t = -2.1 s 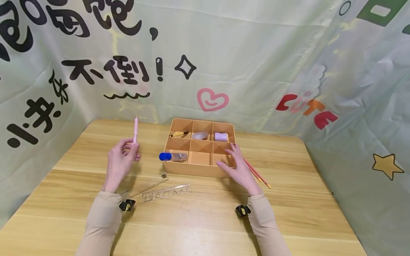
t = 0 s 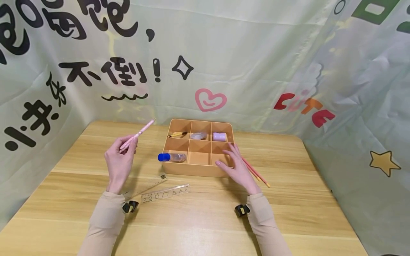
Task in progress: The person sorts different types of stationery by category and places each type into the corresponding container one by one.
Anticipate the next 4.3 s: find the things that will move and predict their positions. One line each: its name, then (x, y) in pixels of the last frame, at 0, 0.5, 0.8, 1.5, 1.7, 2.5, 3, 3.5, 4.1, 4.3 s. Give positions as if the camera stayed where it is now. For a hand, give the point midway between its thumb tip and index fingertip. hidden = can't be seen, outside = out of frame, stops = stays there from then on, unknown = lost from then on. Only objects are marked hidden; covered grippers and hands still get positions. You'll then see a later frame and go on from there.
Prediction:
pink pen: (138, 134) (139, 136) (141, 135) (147, 137) (147, 138) (151, 139) (153, 138) (157, 136) (164, 137) (166, 137)
left hand: (137, 138) (140, 138) (141, 137) (147, 138) (148, 138) (152, 140) (154, 138) (158, 137) (164, 137) (166, 137)

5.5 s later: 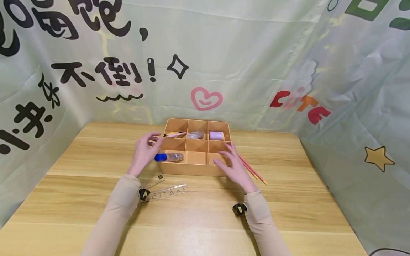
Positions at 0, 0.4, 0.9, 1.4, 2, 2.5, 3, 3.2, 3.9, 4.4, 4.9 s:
left hand: (165, 136) (160, 140) (159, 146) (160, 149) stops

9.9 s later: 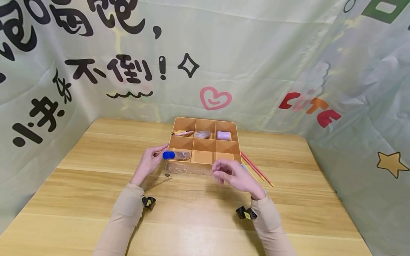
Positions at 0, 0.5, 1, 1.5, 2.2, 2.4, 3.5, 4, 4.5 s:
clear stencil ruler: (191, 169) (197, 156) (207, 140) (217, 133) (215, 139) (215, 141) (216, 147) (215, 150) (215, 153)
right hand: (217, 175) (221, 164) (229, 154) (236, 148) stops

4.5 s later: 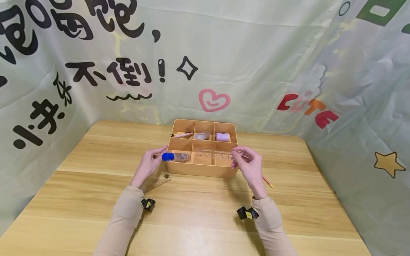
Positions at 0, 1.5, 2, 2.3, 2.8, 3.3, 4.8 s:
left hand: (169, 150) (170, 149) (169, 149) (169, 150) (169, 150) (170, 150) (165, 164)

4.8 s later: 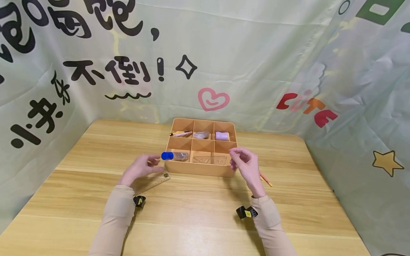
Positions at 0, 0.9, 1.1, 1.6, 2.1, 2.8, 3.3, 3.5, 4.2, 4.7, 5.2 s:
clear ruler with dark square label: (148, 186) (148, 186) (148, 186) (148, 186) (147, 185) (147, 185) (147, 184) (147, 185) (150, 184) (153, 181) (165, 182)
left hand: (164, 163) (162, 175) (163, 175) (163, 176) (163, 175) (164, 177) (164, 178) (164, 179) (165, 178) (155, 183) (167, 183)
right hand: (233, 153) (231, 155) (230, 156) (229, 157) (228, 157) (228, 157) (226, 159) (226, 159) (226, 160) (226, 160) (212, 179)

